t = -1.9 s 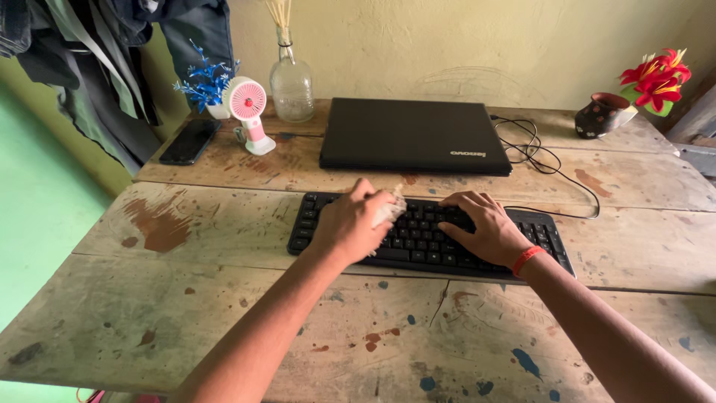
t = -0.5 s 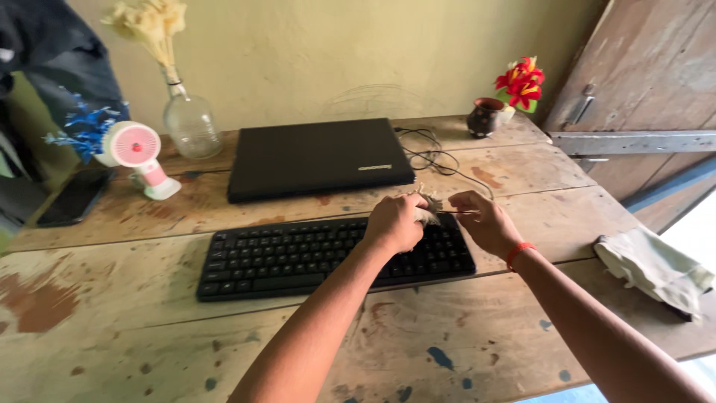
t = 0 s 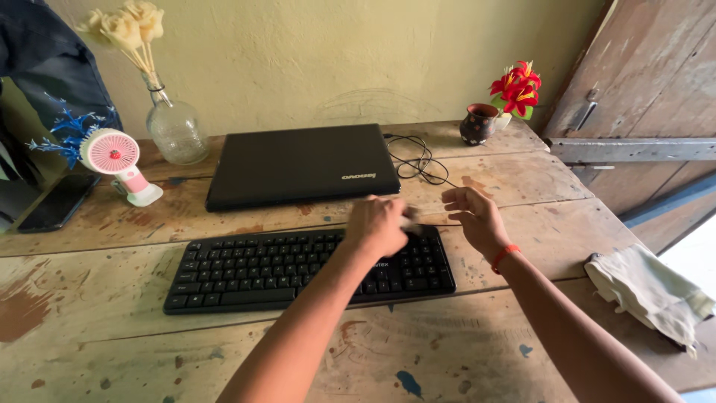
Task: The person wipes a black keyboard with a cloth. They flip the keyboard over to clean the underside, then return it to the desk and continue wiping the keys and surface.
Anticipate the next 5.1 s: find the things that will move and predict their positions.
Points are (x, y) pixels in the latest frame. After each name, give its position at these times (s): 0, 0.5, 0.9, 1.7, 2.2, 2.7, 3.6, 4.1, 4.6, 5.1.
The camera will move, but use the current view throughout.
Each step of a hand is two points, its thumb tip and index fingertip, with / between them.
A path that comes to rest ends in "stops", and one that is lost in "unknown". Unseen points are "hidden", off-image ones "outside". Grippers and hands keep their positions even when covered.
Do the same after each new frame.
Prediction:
black keyboard: (310, 266) (310, 266) (310, 266) (310, 266) (315, 272) (303, 228) (321, 210) (320, 209) (315, 223) (319, 224)
frayed beige cloth: (407, 218) (441, 216) (391, 217) (432, 200) (457, 199) (503, 191) (472, 202) (461, 197) (464, 200) (393, 201)
left hand: (389, 230)/(397, 216) (441, 224)/(438, 206) (380, 199)/(373, 192) (392, 333)/(385, 227) (364, 320)/(364, 227) (359, 226)/(353, 210) (228, 206)/(205, 191) (214, 216)/(205, 211) (204, 219)/(216, 206) (198, 217)/(217, 209)
right hand: (460, 212)/(446, 196) (463, 189)/(456, 173) (417, 195)/(399, 191) (438, 188)/(433, 183) (470, 182)/(461, 176) (528, 172)/(513, 173) (487, 187)/(475, 185) (468, 183)/(466, 178) (473, 179)/(471, 174) (380, 212)/(407, 168)

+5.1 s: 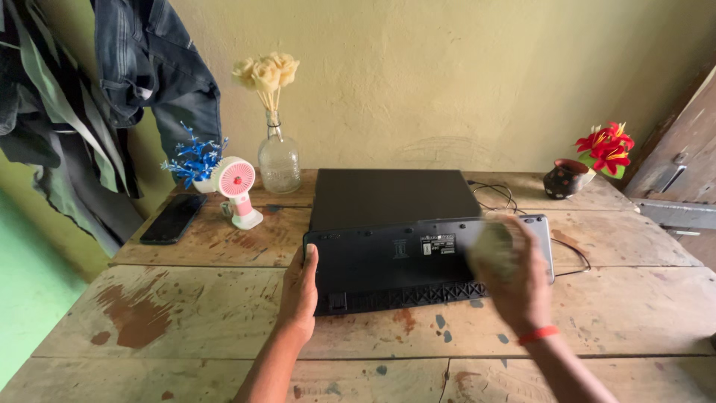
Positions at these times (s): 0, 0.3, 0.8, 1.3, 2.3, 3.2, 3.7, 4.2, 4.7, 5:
frayed beige cloth: (493, 251) (363, 264) (429, 241) (323, 258) (315, 277) (403, 278) (355, 322) (347, 371) (338, 318) (348, 322)
left hand: (311, 247)/(316, 241) (310, 247)/(326, 240) (307, 249)/(320, 248) (294, 254)/(319, 249) (278, 248)/(320, 243) (300, 244)/(304, 238) (299, 243)/(313, 238) (300, 242)/(308, 238) (298, 242)/(318, 240) (306, 244)/(323, 240)
right hand: (478, 259)/(511, 221) (375, 281)/(371, 249) (437, 272)/(430, 227) (340, 286)/(327, 234) (325, 302)/(300, 259) (409, 304)/(405, 265) (363, 344)/(334, 289) (357, 375)/(331, 345) (350, 332)/(328, 304) (362, 335)/(338, 308)

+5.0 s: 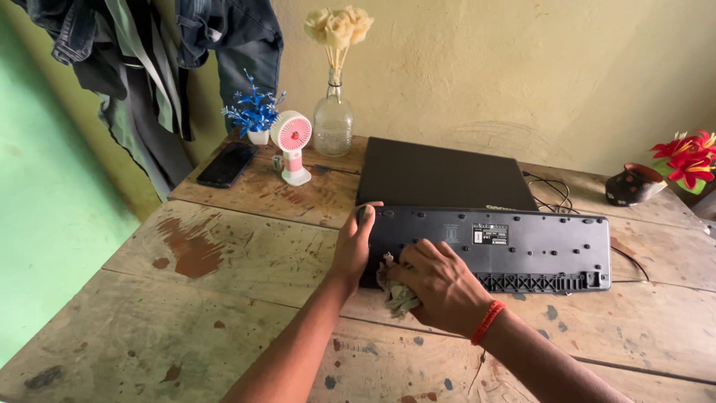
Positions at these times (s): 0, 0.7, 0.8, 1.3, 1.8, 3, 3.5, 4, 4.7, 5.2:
frayed beige cloth: (398, 288) (400, 292) (401, 286) (398, 281) (413, 261) (398, 268) (392, 246) (397, 246) (447, 237) (430, 250)
left hand: (368, 205)/(382, 204) (360, 204)/(381, 207) (360, 206)/(380, 207) (361, 205)/(381, 206) (367, 207)/(384, 207) (364, 208)/(380, 225) (363, 209)/(384, 220) (364, 212)/(384, 222) (368, 208)/(378, 228) (372, 207)/(386, 216)
right hand: (410, 302)/(390, 273) (411, 309)/(385, 277) (409, 302)/(389, 272) (414, 299)/(386, 266) (431, 285)/(407, 249) (406, 284)/(390, 264) (407, 261)/(390, 226) (410, 262)/(394, 224) (456, 259)/(448, 217) (446, 269)/(429, 231)

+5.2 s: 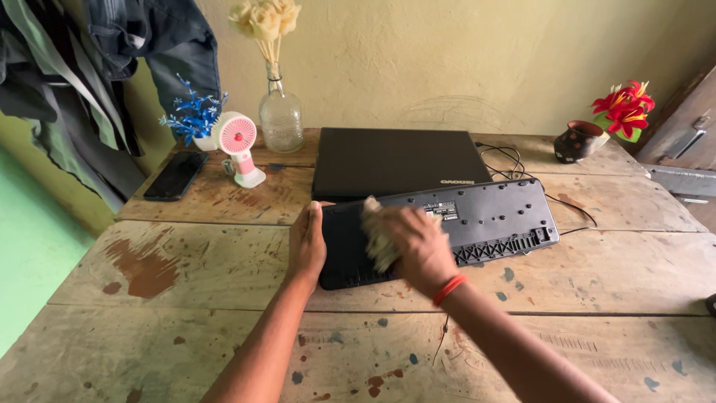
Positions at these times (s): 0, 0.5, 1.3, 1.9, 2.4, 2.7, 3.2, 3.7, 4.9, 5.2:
frayed beige cloth: (380, 235) (443, 260) (373, 277) (466, 257) (377, 284) (422, 275) (516, 255) (554, 210) (473, 197) (531, 187)
left hand: (315, 201)/(333, 209) (314, 203)/(333, 212) (314, 205)/(333, 210) (314, 204)/(332, 211) (312, 204)/(331, 210) (314, 203)/(333, 213) (324, 205)/(330, 210) (334, 212)/(330, 213) stops
right hand: (399, 251)/(376, 216) (444, 270)/(432, 247) (380, 289)/(361, 255) (475, 267)/(460, 240) (381, 299)/(367, 259) (421, 296)/(411, 261) (523, 259)/(507, 235) (549, 218)/(559, 196) (477, 211)/(474, 176) (537, 200)/(533, 168)

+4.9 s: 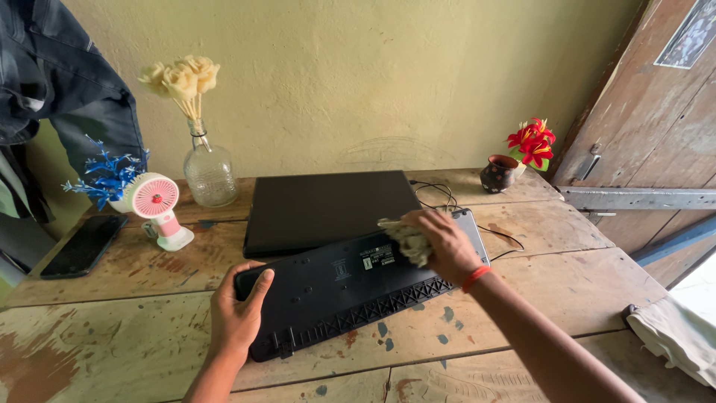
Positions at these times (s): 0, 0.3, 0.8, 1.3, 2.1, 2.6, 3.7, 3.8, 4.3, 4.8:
frayed beige cloth: (408, 240) (462, 223) (350, 264) (371, 287) (390, 256) (387, 264) (373, 269) (369, 275) (342, 262) (377, 246)
right hand: (415, 252)/(406, 219) (469, 236)/(461, 206) (365, 271)/(347, 242) (376, 297)/(366, 269) (399, 269)/(392, 238) (398, 277)/(387, 245) (385, 284)/(373, 250) (384, 287)/(371, 254) (359, 283)/(341, 243) (388, 262)/(380, 231)

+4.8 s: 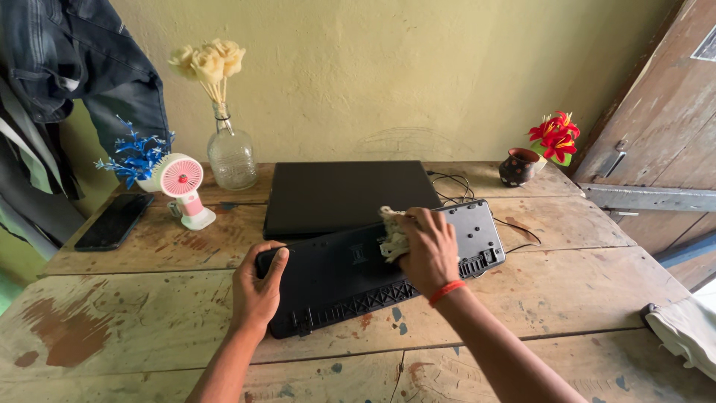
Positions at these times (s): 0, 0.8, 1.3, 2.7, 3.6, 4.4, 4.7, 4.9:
black keyboard: (383, 266) (385, 266) (384, 265) (384, 265) (397, 272) (413, 253) stops
frayed beige cloth: (394, 234) (386, 232) (275, 273) (314, 263) (344, 257) (322, 232) (315, 243) (275, 262)
left hand: (285, 250)/(284, 251) (271, 246)/(284, 250) (251, 247)/(281, 255) (258, 244)/(286, 246) (276, 243)/(258, 232) (370, 233)/(319, 227) (328, 251)/(328, 241) (257, 260)/(264, 254)
right hand: (405, 250)/(398, 219) (402, 241)/(391, 214) (289, 286)/(270, 252) (301, 259)/(301, 245) (330, 249)/(339, 240) (344, 257)/(341, 223) (347, 275)/(344, 209) (365, 259)/(373, 210)

